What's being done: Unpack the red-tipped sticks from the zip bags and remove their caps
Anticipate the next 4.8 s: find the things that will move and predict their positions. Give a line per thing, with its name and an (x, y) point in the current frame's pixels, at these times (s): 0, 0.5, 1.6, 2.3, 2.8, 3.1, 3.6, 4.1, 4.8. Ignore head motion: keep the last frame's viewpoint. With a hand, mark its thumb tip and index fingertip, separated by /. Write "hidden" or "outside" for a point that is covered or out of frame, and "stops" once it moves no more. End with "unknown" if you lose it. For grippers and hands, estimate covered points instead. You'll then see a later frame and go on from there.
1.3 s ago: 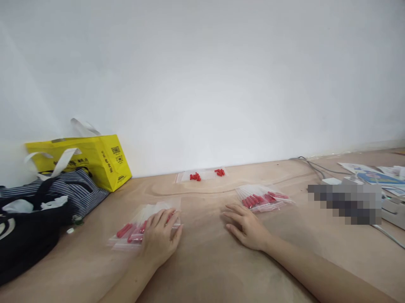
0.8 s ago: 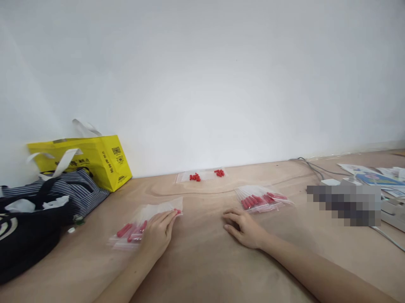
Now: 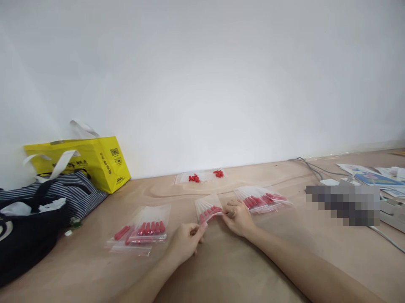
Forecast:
clear zip bag: (209, 209) (212, 211) (209, 212) (209, 211) (208, 215) (205, 217) (202, 221) stops
left hand: (207, 224)/(204, 239) (202, 216)/(203, 220) (209, 214)/(206, 225) (214, 221)/(206, 228) (212, 241)/(201, 214) (213, 249)/(212, 217) (211, 253)/(207, 224) stops
right hand: (223, 213)/(224, 219) (218, 223)/(220, 231) (206, 223)/(209, 229) (211, 221)/(212, 228) (215, 224)/(211, 228) (225, 219)/(224, 219) (220, 222)/(218, 223) (215, 232)/(210, 222) (219, 235)/(214, 226)

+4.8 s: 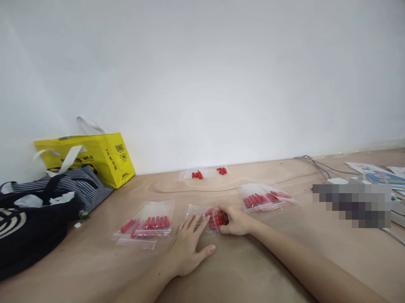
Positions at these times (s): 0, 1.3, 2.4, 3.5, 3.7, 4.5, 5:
bunch of red-tipped sticks: (216, 221) (243, 204) (226, 208) (228, 203) stops
pair of red-tipped sticks: (208, 213) (201, 211) (201, 211) (205, 215) (207, 218) (223, 211) (241, 198)
left hand: (214, 247)/(210, 217) (209, 239)/(200, 214) (204, 235)/(199, 213) (203, 235)/(197, 218) (204, 235)/(198, 217) (205, 235)/(196, 216) (202, 230)/(199, 215)
right hand: (222, 231)/(217, 222) (245, 204)/(240, 202) (233, 213)/(227, 208) (209, 220)/(211, 213) (209, 223)/(207, 215) (226, 214)/(223, 213) (240, 197)/(239, 199)

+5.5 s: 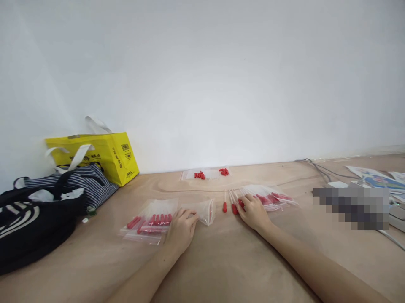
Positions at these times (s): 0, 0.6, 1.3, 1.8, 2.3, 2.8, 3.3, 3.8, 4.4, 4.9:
clear zip bag: (197, 213) (167, 196) (165, 201) stops
clear zip bag: (161, 216) (161, 216) (165, 218) (195, 213) (192, 213) (193, 213) (192, 213) (193, 212) (199, 214) (199, 216)
left hand: (194, 219)/(200, 221) (162, 197)/(167, 196) (168, 231)/(176, 232) (211, 211)/(208, 222) (208, 212)/(210, 218) (207, 222)/(208, 223) (205, 221)/(207, 223) (207, 218)/(212, 221) (199, 215)/(201, 219) (196, 227)/(198, 219)
right hand: (237, 203)/(239, 205) (235, 207)/(233, 208) (234, 209)/(231, 211) (225, 218)/(220, 217) (214, 213)/(210, 215) (216, 214)/(212, 215) (212, 218)/(211, 222) (211, 217)/(211, 222) (215, 222)/(216, 225) (215, 226)/(209, 221)

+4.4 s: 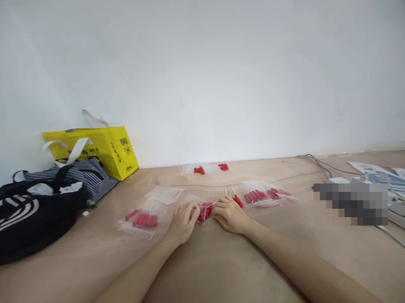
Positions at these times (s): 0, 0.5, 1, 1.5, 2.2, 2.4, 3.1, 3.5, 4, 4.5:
bunch of red-tipped sticks: (203, 215) (204, 218) (204, 217) (206, 215) (227, 205) (226, 204) (227, 198) stops
left hand: (197, 209)/(199, 214) (194, 221)/(196, 213) (195, 222)/(198, 214) (194, 223)/(198, 213) (194, 222)/(197, 217) (193, 222)/(196, 218) (193, 221)/(195, 219) (193, 222)/(195, 218) (194, 217)/(195, 212) (185, 221)/(198, 211)
right hand: (213, 217)/(214, 219) (213, 220)/(208, 215) (208, 226)/(209, 218) (206, 225)/(207, 216) (228, 207)/(229, 203) (228, 202)/(228, 200) (230, 199)/(223, 197) (224, 205)/(223, 200) (213, 210)/(213, 212) (210, 214)/(205, 208)

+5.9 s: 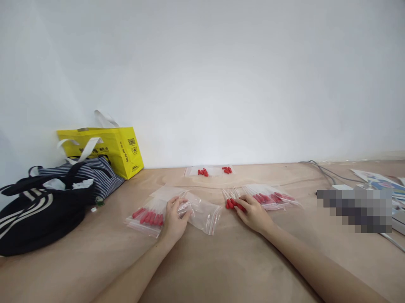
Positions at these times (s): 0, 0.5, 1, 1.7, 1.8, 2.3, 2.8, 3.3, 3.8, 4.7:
clear zip bag: (200, 213) (171, 190) stops
clear zip bag: (151, 218) (151, 218) (168, 222) (198, 230) (199, 228) (204, 224) (205, 225) (206, 225) (206, 231) (207, 231)
bunch of red-tipped sticks: hidden hidden hidden (199, 235) (201, 233) (210, 229) (210, 226) (209, 226) (211, 234) (210, 235)
left hand: (189, 210)/(188, 202) (163, 187)/(160, 185) unknown
right hand: (238, 207)/(232, 204) (235, 203)/(232, 198) (232, 201)/(233, 192) (222, 230)/(224, 232) (223, 229)/(226, 232) (223, 228)/(222, 227) (226, 227)/(221, 227) (224, 229)/(226, 233) (226, 231)/(228, 234) (224, 228)/(222, 232)

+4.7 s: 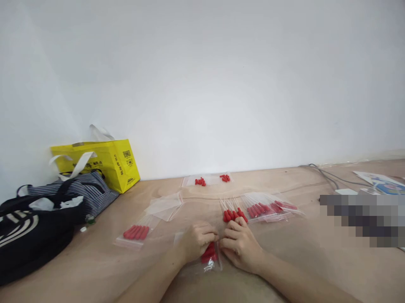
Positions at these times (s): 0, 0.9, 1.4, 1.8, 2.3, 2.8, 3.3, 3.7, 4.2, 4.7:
clear zip bag: (201, 252) (201, 256) (202, 258) (200, 257) (203, 253) (203, 253) (203, 254) (201, 252) (192, 245) (191, 244)
bunch of red-tipped sticks: (208, 255) (208, 257) (210, 257) (211, 254) (212, 257) (211, 255) (214, 256) (230, 245) (231, 209) (222, 209)
left hand: (213, 237)/(220, 245) (213, 238)/(219, 246) (215, 239)/(217, 250) (211, 236)/(217, 242) (204, 271)/(206, 237) (203, 269)/(206, 237) (203, 270)/(205, 238) (196, 267)/(199, 237) (187, 259)/(192, 232) (187, 259)/(192, 232)
right hand: (222, 245)/(221, 251) (222, 245)/(224, 251) (221, 242)/(222, 251) (227, 243)/(230, 250) (225, 247)/(219, 254) (219, 270)/(215, 247) (219, 265)/(221, 256) (232, 254)/(232, 248) (230, 212)/(227, 211) (215, 219)/(216, 219)

